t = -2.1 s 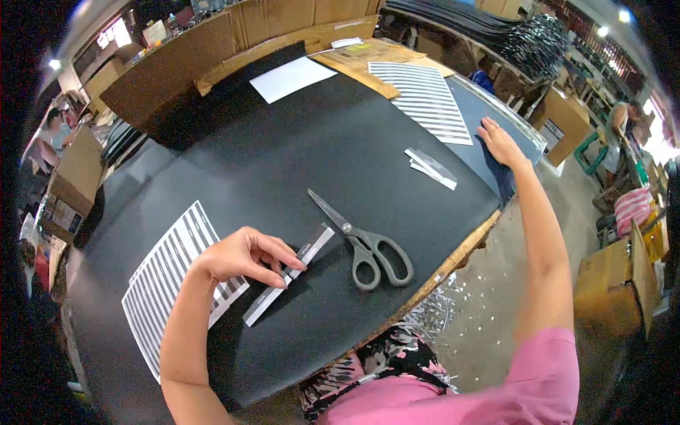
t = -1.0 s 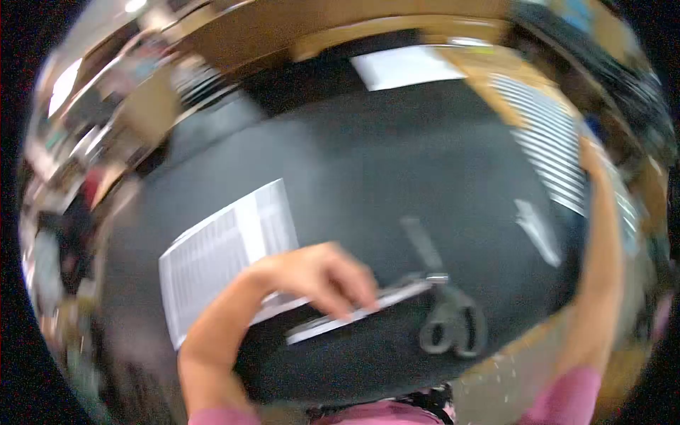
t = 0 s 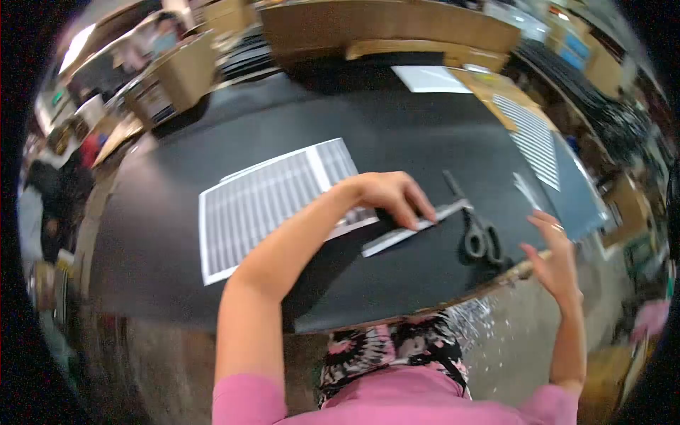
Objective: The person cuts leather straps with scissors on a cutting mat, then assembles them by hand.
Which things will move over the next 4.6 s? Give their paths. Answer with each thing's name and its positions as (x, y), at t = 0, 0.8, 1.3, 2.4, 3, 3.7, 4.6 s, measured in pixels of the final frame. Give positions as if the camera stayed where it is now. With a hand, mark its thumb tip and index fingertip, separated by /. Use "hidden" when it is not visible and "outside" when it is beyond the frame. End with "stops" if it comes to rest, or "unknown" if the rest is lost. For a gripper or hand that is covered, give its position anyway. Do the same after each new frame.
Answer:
dark-handled scissors: (474, 221) (480, 200) (471, 199) (482, 203) stops
longer black-and-white label strip: (389, 240) (392, 240) (390, 239) (396, 243) (415, 256) (430, 250) (432, 257)
shorter black-and-white label strip: (446, 210) (449, 211) (451, 214) (476, 248) stops
left hand: (414, 233)/(431, 220) (417, 232)/(433, 221) (416, 232)/(434, 223) (416, 233)/(419, 223) (433, 240)/(425, 213) (400, 249)/(408, 239) (402, 259)/(413, 251)
right hand: (529, 249)/(533, 220) (481, 210)/(481, 191) (472, 214)/(471, 199) (530, 192)/(530, 185) (449, 238)/(452, 231) (460, 248)/(458, 236) (496, 248)/(497, 233)

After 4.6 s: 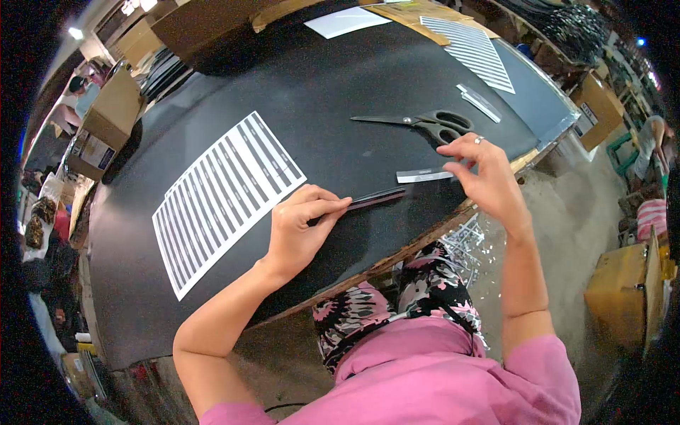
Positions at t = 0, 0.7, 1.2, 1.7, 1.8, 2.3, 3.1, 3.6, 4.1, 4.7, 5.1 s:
longer black-and-white label strip: (372, 200) (369, 200) (351, 205) (351, 205) (351, 204) (351, 207) (350, 207) (352, 205) (357, 207) (361, 208) (352, 214)
shorter black-and-white label strip: (424, 175) (379, 208) (357, 208) (354, 209) (354, 208) (355, 207) (356, 205) (356, 205) (360, 208) (365, 209) (365, 202)
left hand: (339, 212)/(347, 200) (338, 209)/(347, 197) (337, 212)/(350, 197) (338, 211)/(351, 197) (338, 211)/(351, 197) (336, 214)/(350, 202) (339, 214)/(349, 196) (344, 218)/(350, 204) (345, 214)/(347, 208) (345, 217)/(353, 207) (341, 219)/(340, 213)
right hand: (447, 169)/(443, 152) (410, 200)/(407, 189) (381, 205)/(386, 200) (378, 204)/(381, 200) (377, 204)/(381, 199) (378, 203)/(382, 198) (380, 198)/(369, 172) (370, 207)/(361, 195) (377, 203)/(366, 181) (381, 208)/(374, 188) (391, 189)/(388, 173)

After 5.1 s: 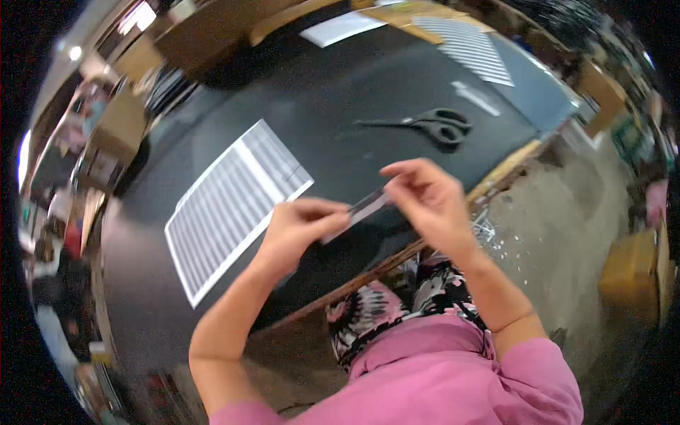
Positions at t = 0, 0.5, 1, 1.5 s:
longer black-and-white label strip: (355, 215) (344, 218) (339, 224) (335, 224)
shorter black-and-white label strip: (368, 203) (356, 207) (352, 209) (347, 207)
right hand: (391, 189)/(387, 173) (362, 205)/(364, 170) (351, 212)/(354, 174) (437, 129)/(429, 110)

